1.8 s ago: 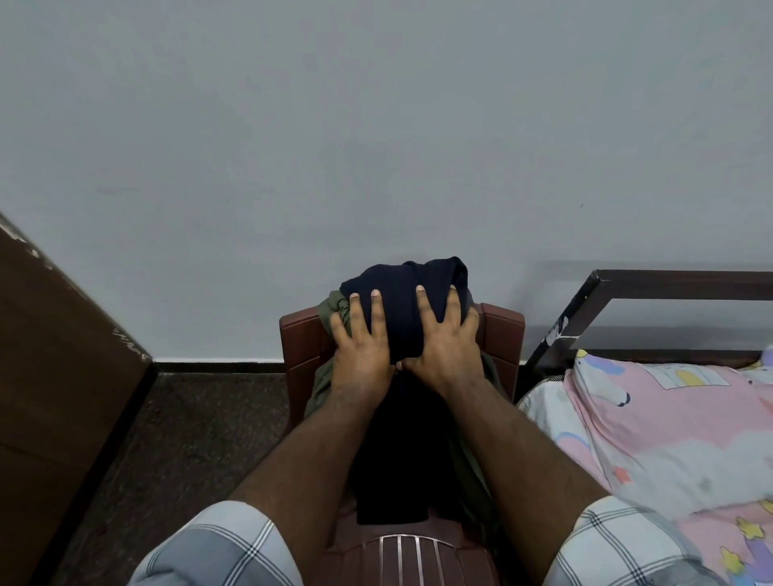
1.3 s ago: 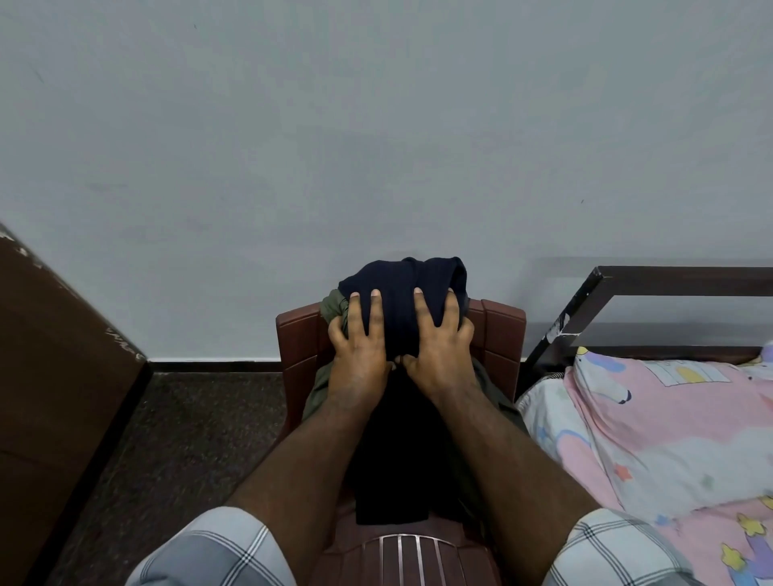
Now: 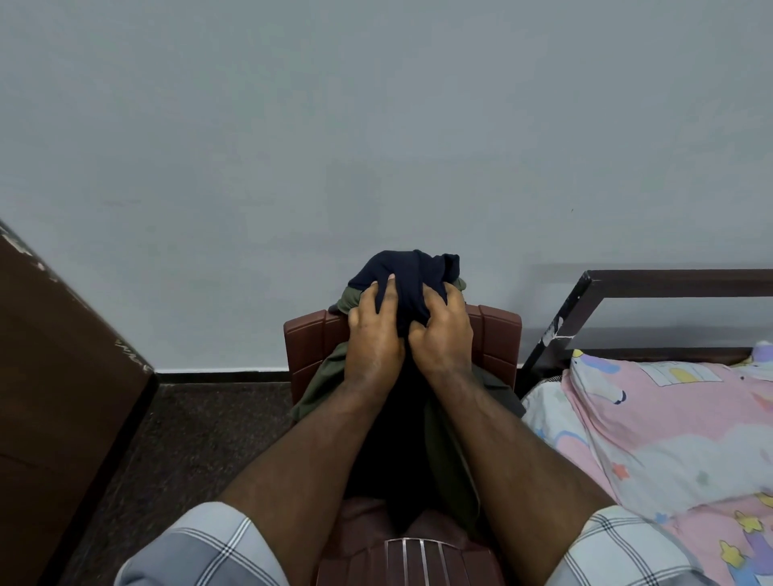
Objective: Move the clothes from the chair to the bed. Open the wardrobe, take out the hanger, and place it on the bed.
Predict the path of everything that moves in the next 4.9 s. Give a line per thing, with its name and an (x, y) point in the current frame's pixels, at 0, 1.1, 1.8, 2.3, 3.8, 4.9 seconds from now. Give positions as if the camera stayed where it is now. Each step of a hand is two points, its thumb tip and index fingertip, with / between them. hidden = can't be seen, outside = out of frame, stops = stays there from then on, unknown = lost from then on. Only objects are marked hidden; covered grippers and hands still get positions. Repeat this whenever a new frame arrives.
pile of dark clothes: (407, 369) outside hidden hidden hidden hidden
olive green shirt: (449, 459) outside hidden hidden hidden hidden
left hand: (394, 325)/(386, 273) (728, 423)/outside unknown
right hand: (418, 324)/(417, 286) outside unknown

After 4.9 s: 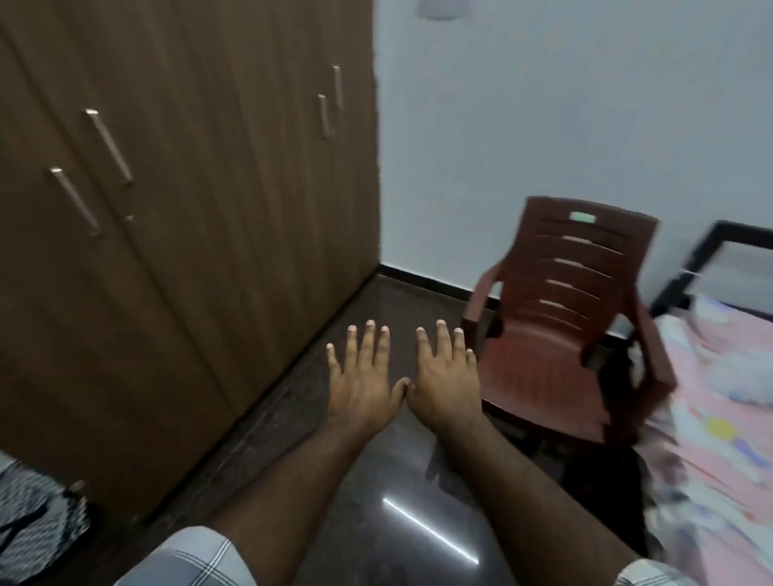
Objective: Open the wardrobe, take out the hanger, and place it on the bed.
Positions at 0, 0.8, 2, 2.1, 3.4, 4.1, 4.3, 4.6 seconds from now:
wooden wardrobe door with low handle: (66, 278) (66, 278) outside outside outside outside outside outside
left hand: (407, 378)/(380, 327) (191, 283)/(158, 250) (9, 194)/(78, 205) (11, 200)/(83, 207) outside outside outside outside/(36, 461)
right hand: (405, 377)/(424, 325) (196, 278)/(189, 239) (128, 183)/(102, 209) (132, 191)/(108, 217) (18, 296)/outside outside outside (10, 320)/outside

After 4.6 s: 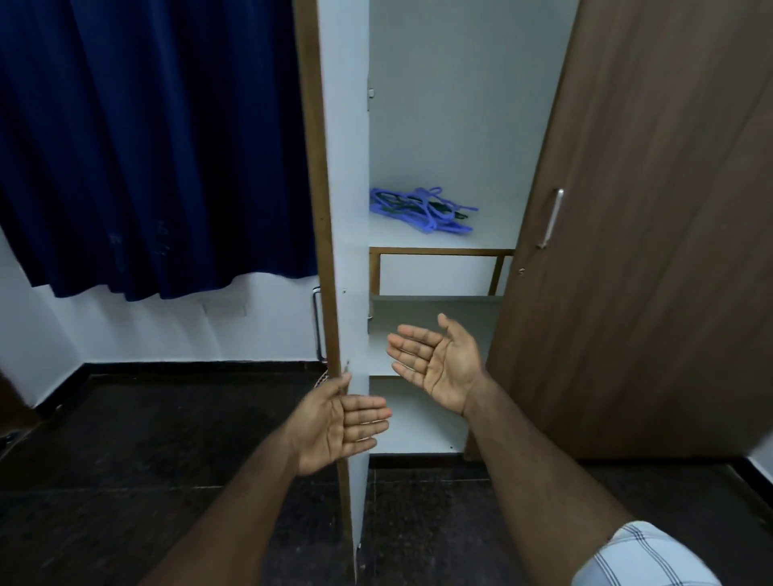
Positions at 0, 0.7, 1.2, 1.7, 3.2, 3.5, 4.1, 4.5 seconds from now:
wooden wardrobe door with keyhole: (616, 242) (616, 242) (616, 242) (644, 201) outside outside outside outside
left hand: (353, 377)/(389, 409) (510, 247)/(543, 275) (496, 195)/(515, 216) (510, 199)/(535, 222) outside outside outside (622, 229)/(654, 258)
right hand: (438, 319)/(400, 334) (641, 252)/(596, 261) (596, 200)/(562, 214) (606, 209)/(566, 222) outside outside outside (741, 226)/(677, 236)

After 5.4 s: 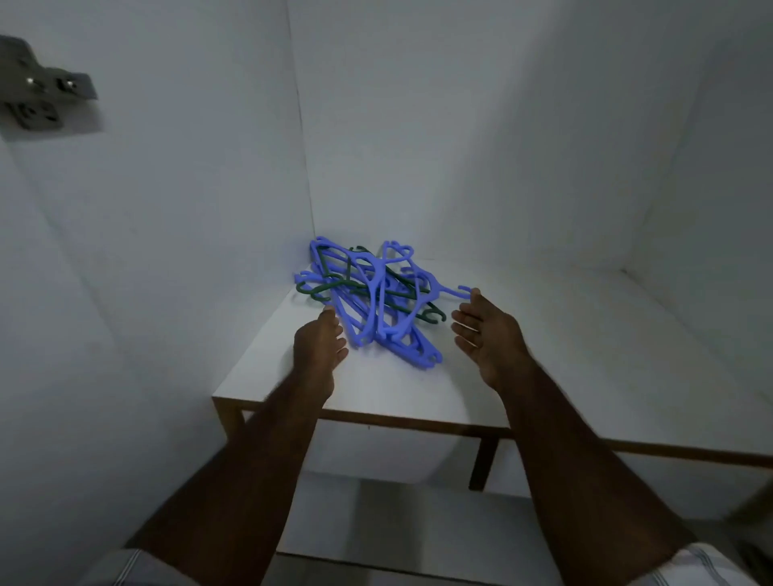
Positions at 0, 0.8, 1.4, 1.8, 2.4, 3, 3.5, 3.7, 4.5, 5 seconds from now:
bunch of blue and green hangers: (372, 296) (380, 302) (382, 295) (388, 284) (410, 264) (468, 338) (594, 503) outside hidden hidden
left hand: (333, 309)/(339, 324) (352, 296)/(358, 316) (357, 319)/(363, 319) (358, 318)/(367, 307) (370, 319)/(376, 300) (417, 428)/(427, 397) outside outside unknown
right hand: (469, 292)/(454, 308) (415, 294)/(412, 302) (407, 307)/(403, 310) (411, 310)/(405, 304) (431, 325)/(431, 307) (503, 455)/(500, 422) outside outside unknown

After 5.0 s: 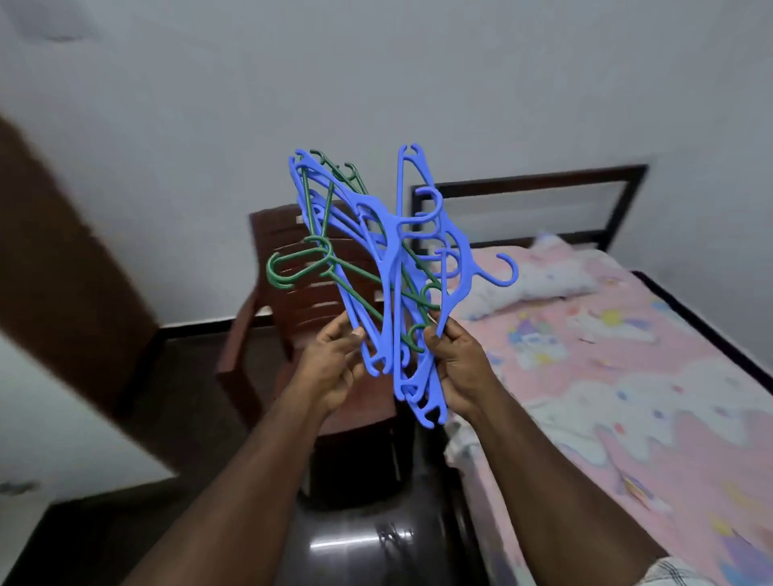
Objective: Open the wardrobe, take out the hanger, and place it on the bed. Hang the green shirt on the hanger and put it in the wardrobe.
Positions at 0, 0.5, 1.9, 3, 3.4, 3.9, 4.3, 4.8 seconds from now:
bunch of blue and green hangers: (386, 275) (609, 323) (585, 373) stops
left hand: (364, 338)/(365, 317) (564, 340)/(576, 327) (604, 395)/(598, 371) outside outside outside outside outside
right hand: (424, 330)/(419, 315) (624, 359)/(624, 351) (619, 416)/(652, 415) outside outside outside outside outside

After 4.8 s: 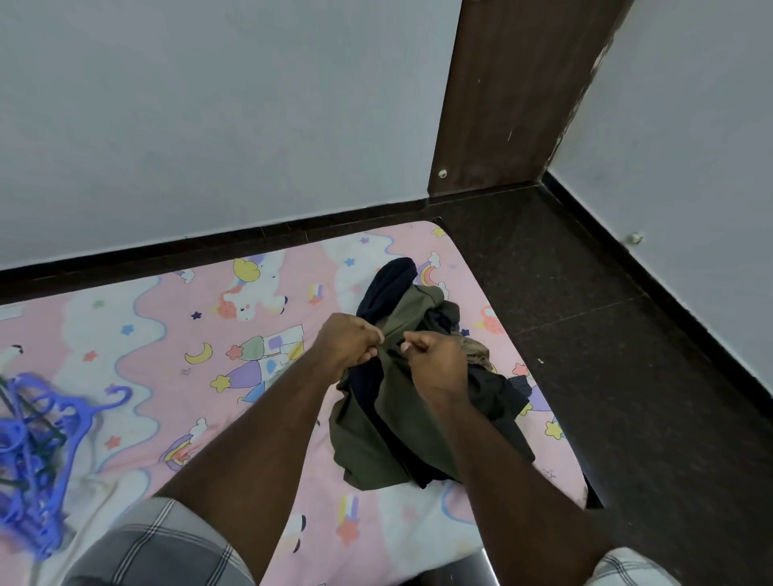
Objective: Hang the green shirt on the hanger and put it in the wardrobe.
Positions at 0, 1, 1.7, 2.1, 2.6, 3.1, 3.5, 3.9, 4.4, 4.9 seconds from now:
olive green shirt: (399, 399) (248, 472) (275, 429) (285, 416) (292, 421) (248, 417) (122, 488) outside outside outside
left hand: (374, 340)/(379, 342) (107, 422)/(101, 415) (215, 421)/(221, 419) (237, 381)/(246, 382) (251, 399)/(254, 391) (170, 367)/(182, 370) outside unknown
right hand: (406, 345)/(405, 336) (219, 395)/(214, 387) (312, 373)/(309, 378) (284, 347)/(287, 340) (283, 354)/(285, 353) (245, 298)/(243, 302) (124, 233)/(119, 237) unknown

